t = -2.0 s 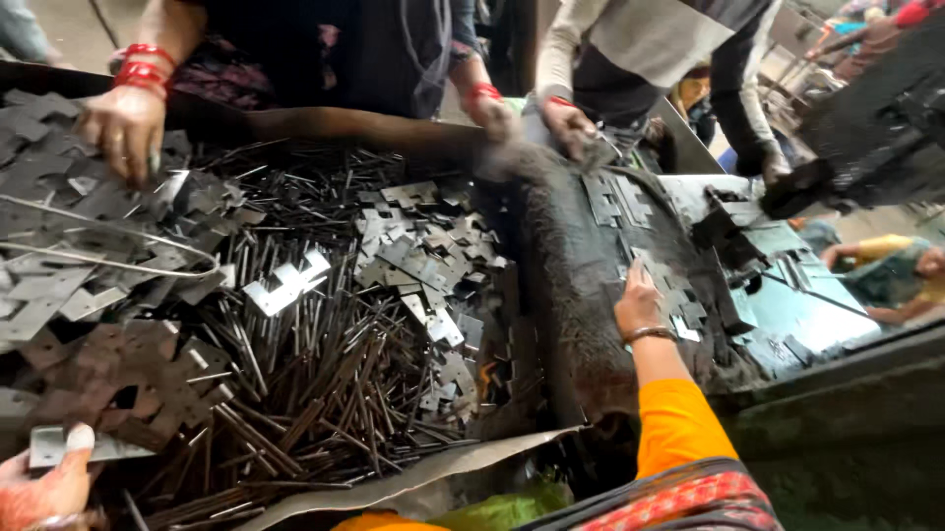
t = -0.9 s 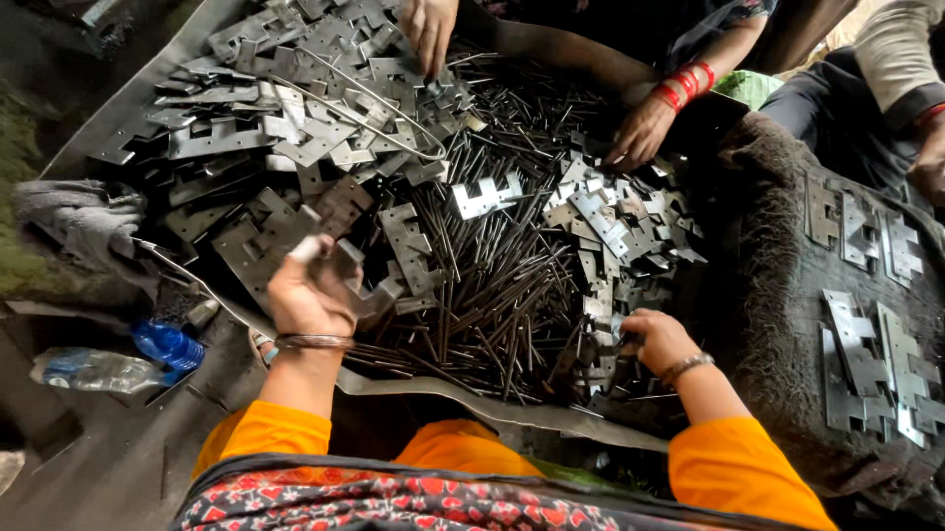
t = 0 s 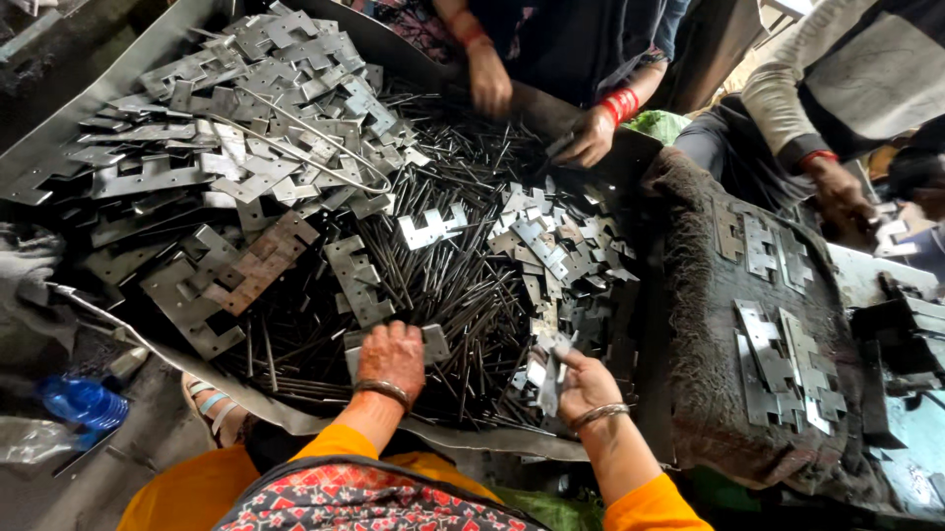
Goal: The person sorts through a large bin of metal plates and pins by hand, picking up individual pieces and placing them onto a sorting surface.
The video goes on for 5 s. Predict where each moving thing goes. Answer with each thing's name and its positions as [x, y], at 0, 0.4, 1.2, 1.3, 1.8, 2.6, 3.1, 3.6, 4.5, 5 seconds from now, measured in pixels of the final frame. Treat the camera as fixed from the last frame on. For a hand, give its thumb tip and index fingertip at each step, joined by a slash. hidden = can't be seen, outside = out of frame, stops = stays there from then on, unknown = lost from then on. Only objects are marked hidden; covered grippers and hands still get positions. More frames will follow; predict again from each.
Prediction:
notched steel hinge plate: [396, 348] [408, 356] [701, 298] [774, 293] hidden hidden hidden hidden hidden hidden
notched steel hinge plate: [552, 376] [518, 364] [705, 308] [776, 300] hidden hidden hidden hidden hidden hidden
notched steel hinge plate: hidden hidden hidden hidden [394, 284] [298, 291] [339, 350] [333, 355] [340, 361] [355, 336]
left hand: [407, 347]/[407, 336] [418, 322]/[426, 324] [400, 334]/[385, 288] [388, 332]/[381, 293] [383, 311]/[374, 293] [338, 322]/[330, 297] [315, 372]/[327, 347] [316, 383]/[323, 351] [317, 370]/[318, 362] [349, 349]/[351, 317]
right hand: [563, 346]/[551, 341] [530, 365]/[527, 327] [714, 319]/[717, 288] [775, 315]/[804, 276] [706, 318]/[702, 300] [613, 391]/[601, 379] [610, 378]/[602, 366] [615, 418]/[609, 403] [529, 340]/[527, 292] [463, 320]/[496, 286]

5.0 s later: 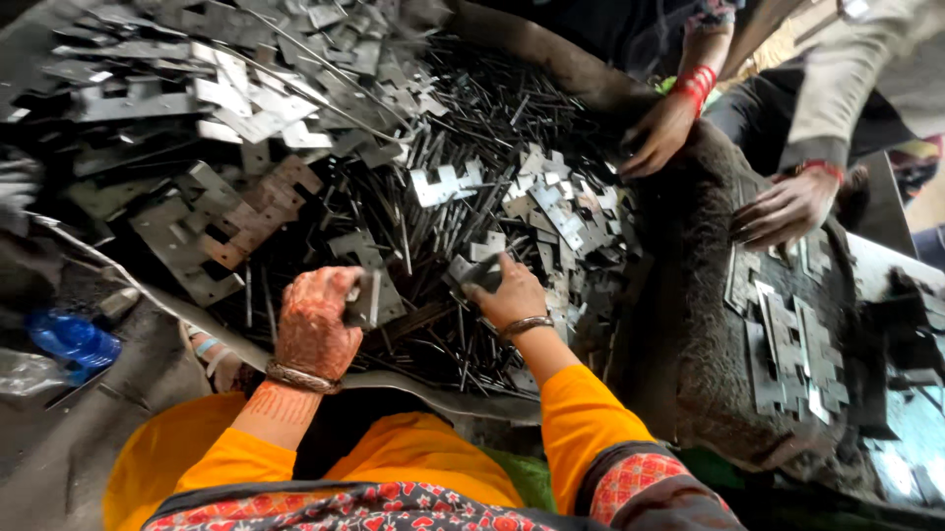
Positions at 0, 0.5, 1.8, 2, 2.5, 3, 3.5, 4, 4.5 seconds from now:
notched steel hinge plate: [365, 299] [354, 330] [791, 301] [779, 315] [762, 317] [762, 317] [762, 317] hidden hidden
notched steel hinge plate: [475, 270] [477, 265] [791, 307] [780, 320] hidden hidden hidden hidden hidden
notched steel hinge plate: [359, 258] [359, 258] [359, 258] [371, 265] [380, 299] [312, 266] [313, 283] [248, 246] [402, 314]
notched steel hinge plate: hidden hidden [493, 299] [493, 299] [469, 287] [473, 282] [475, 285] [571, 310] [439, 321]
left hand: [352, 309]/[357, 275] [383, 316]/[375, 280] [401, 327]/[399, 282] [382, 326]/[393, 298] [394, 304]/[398, 299] [301, 303]/[301, 255] [317, 281]/[327, 267] [266, 226]/[280, 226] [410, 302]/[439, 292]
right hand: [469, 288]/[505, 255] [493, 296]/[494, 264] [756, 322]/[767, 288] [763, 331]/[786, 296] [492, 329]/[491, 273] [487, 323]/[489, 269] [494, 310]/[493, 285] [594, 286]/[563, 270] [445, 353]/[438, 290]

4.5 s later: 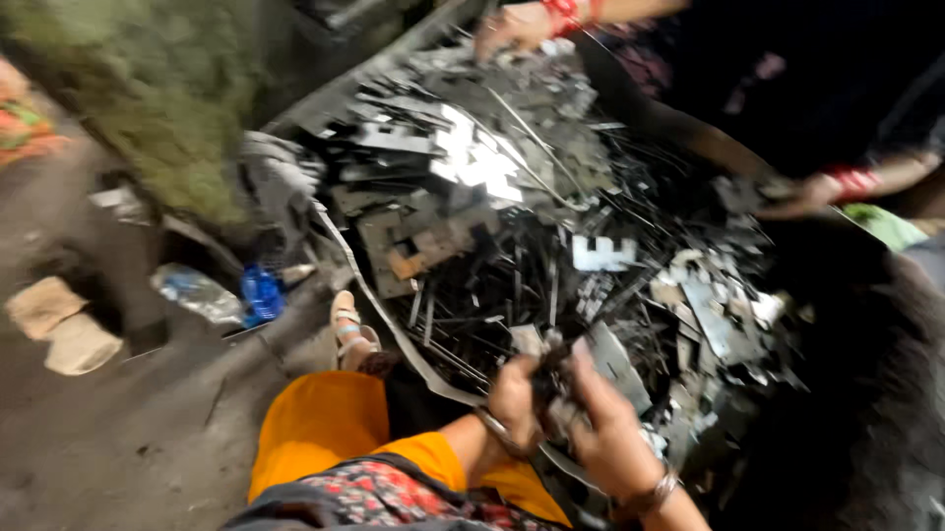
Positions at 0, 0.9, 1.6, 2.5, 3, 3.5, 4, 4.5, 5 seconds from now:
notched steel hinge plate: [537, 358] [938, 509] hidden hidden hidden hidden hidden hidden hidden
notched steel hinge plate: [558, 378] [937, 517] hidden hidden hidden hidden hidden hidden hidden
rusty hinge plate: [440, 242] [407, 243] [537, 351] hidden hidden hidden hidden hidden hidden
notched steel hinge plate: hidden hidden hidden [507, 272] [561, 392] [817, 419] outside [938, 515] hidden
notched steel hinge plate: hidden hidden [585, 355] [712, 422] [605, 389] [792, 426] outside hidden hidden
notched steel hinge plate: hidden hidden hidden [536, 371] [536, 371] [533, 362] [513, 326] [556, 365] [481, 303]
notched steel hinge plate: hidden hidden hidden hidden hidden hidden hidden [599, 376] [592, 357]
left hand: [537, 351]/[565, 351] [404, 267]/[408, 260] [501, 340]/[503, 325] [507, 289]/[505, 276] [539, 368]/[570, 364] [519, 406]/[545, 348] [501, 331]/[509, 321] [535, 361]/[529, 355] [492, 330]/[497, 257]
right hand: [561, 409]/[572, 348] [897, 522]/[930, 482] [576, 378]/[605, 343] [712, 420]/[707, 411] [614, 428]/[621, 377] [794, 450]/[822, 413] [904, 514]/outside [616, 397]/[635, 358] [597, 354]/[608, 329]

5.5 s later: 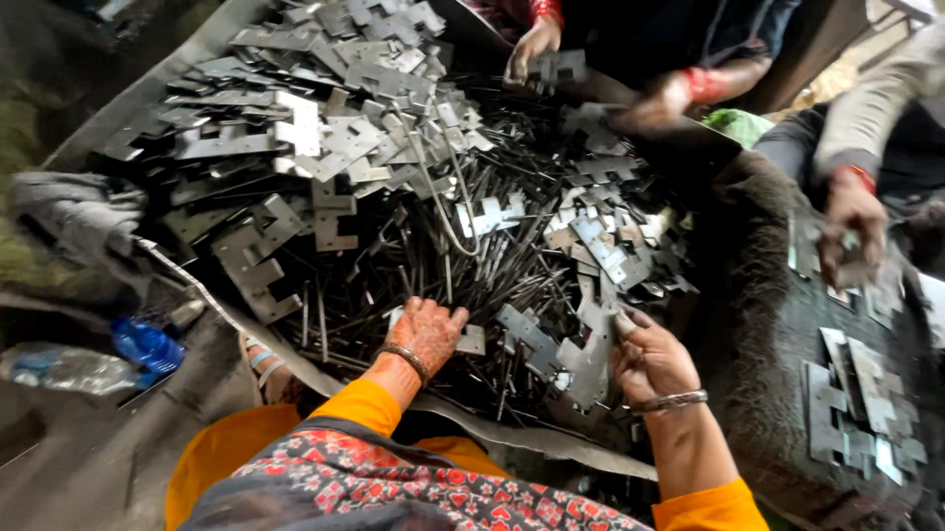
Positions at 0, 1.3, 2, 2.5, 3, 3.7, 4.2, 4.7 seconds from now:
notched steel hinge plate: [440, 332] [566, 335] [809, 354] [809, 354] hidden hidden hidden hidden
notched steel hinge plate: [596, 351] [570, 343] hidden hidden hidden hidden hidden hidden
notched steel hinge plate: hidden hidden [319, 255] [317, 250] [450, 345] [452, 336] [567, 340] [848, 337]
notched steel hinge plate: [529, 339] [529, 339] [529, 339] [520, 329] [529, 330] [473, 356] [571, 345] [844, 343]
left hand: [449, 325]/[453, 321] [413, 284]/[390, 264] [328, 282]/[315, 244] [326, 236]/[320, 202] [459, 343]/[462, 335] [420, 305]/[469, 307] [349, 245]/[324, 211] [284, 254]/[281, 222]
right hand: [622, 310]/[612, 303] [591, 363]/[584, 320] [728, 348]/[738, 312] [537, 362]/[544, 316] [557, 360]/[554, 338] [489, 382]/[474, 345] [592, 357]/[575, 325] [851, 388]/[862, 352]

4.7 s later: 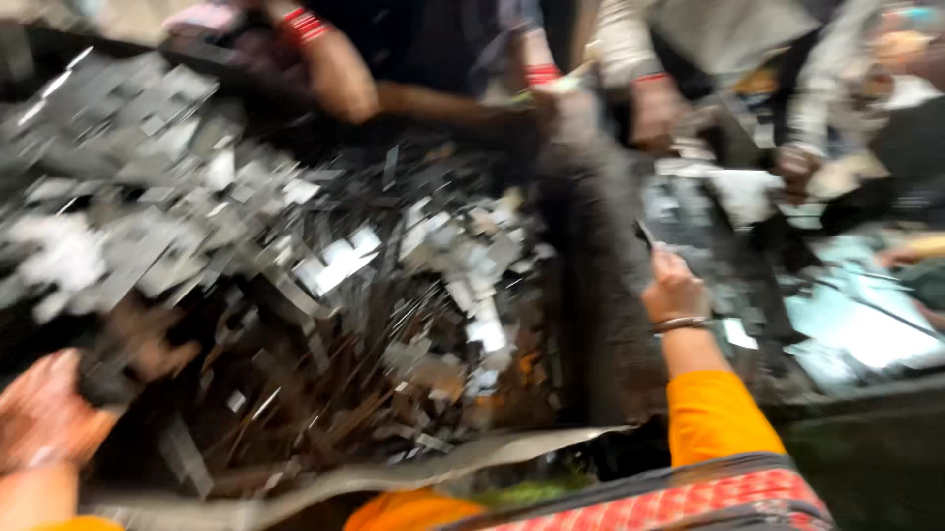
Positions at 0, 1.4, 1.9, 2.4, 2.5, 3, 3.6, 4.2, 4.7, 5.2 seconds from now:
notched steel hinge plate: [100, 376] [258, 451] [228, 437] [350, 380] [423, 331] [630, 269] [607, 281] stops
rusty hinge plate: hidden [412, 341] [418, 340] [402, 366] [451, 331] [638, 271] hidden hidden hidden hidden
notched steel hinge plate: hidden hidden hidden hidden hidden [131, 341] [254, 394] [336, 407] [317, 384] [322, 399]
notched steel hinge plate: hidden hidden hidden hidden hidden hidden [392, 359] [414, 365] [484, 329] [343, 412]
left hand: [81, 418]/[59, 384] [303, 437]/[308, 436] [295, 389]/[296, 367] [316, 373]/[314, 358] [228, 368]/[208, 363] [162, 359]/[122, 361] [232, 426]/[229, 406] [322, 423]/[326, 404] [327, 408]/[334, 387] [334, 384]/[341, 368]
right hand: [666, 279]/[661, 248] [431, 369]/[434, 348] [432, 363]/[425, 323] [419, 368]/[404, 335] [473, 335]/[461, 310] [633, 293]/[634, 254] [404, 393]/[381, 340] [426, 373]/[409, 357] [496, 308]/[462, 292] [368, 432]/[337, 381]

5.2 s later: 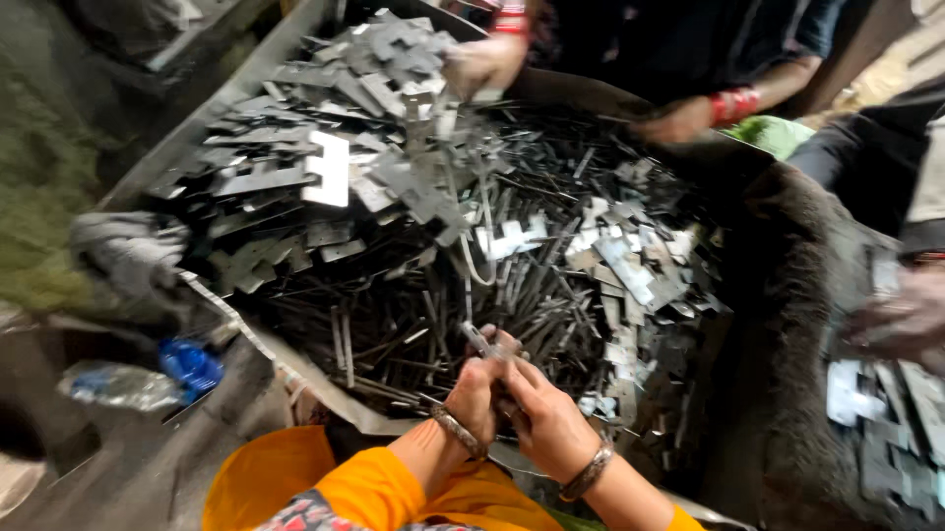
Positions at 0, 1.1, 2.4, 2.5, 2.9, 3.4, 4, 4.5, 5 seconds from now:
notched steel hinge plate: [484, 348] [845, 400] hidden hidden hidden hidden hidden hidden hidden
notched steel hinge plate: hidden [439, 296] [441, 343] [434, 348] [483, 381] [582, 352] [856, 404] stops
notched steel hinge plate: hidden hidden [632, 366] [640, 368] [601, 349] [586, 359] hidden hidden hidden
notched steel hinge plate: hidden hidden hidden hidden hidden hidden [445, 231] [449, 298] [450, 326]
left hand: [501, 341]/[507, 330] [398, 278]/[400, 264] [463, 334]/[464, 318] [454, 335]/[452, 319] [485, 363]/[505, 338] [527, 342]/[525, 315] [462, 271]/[463, 246] [413, 308]/[420, 287] [460, 326]/[474, 310]
right hand: [514, 398]/[510, 340] [650, 387]/[654, 351] [626, 364]/[651, 360] [636, 366]/[662, 357] [608, 371]/[613, 349] [603, 378]/[606, 339] [751, 390]/[753, 363] [617, 418]/[626, 371] [647, 429]/[646, 399]

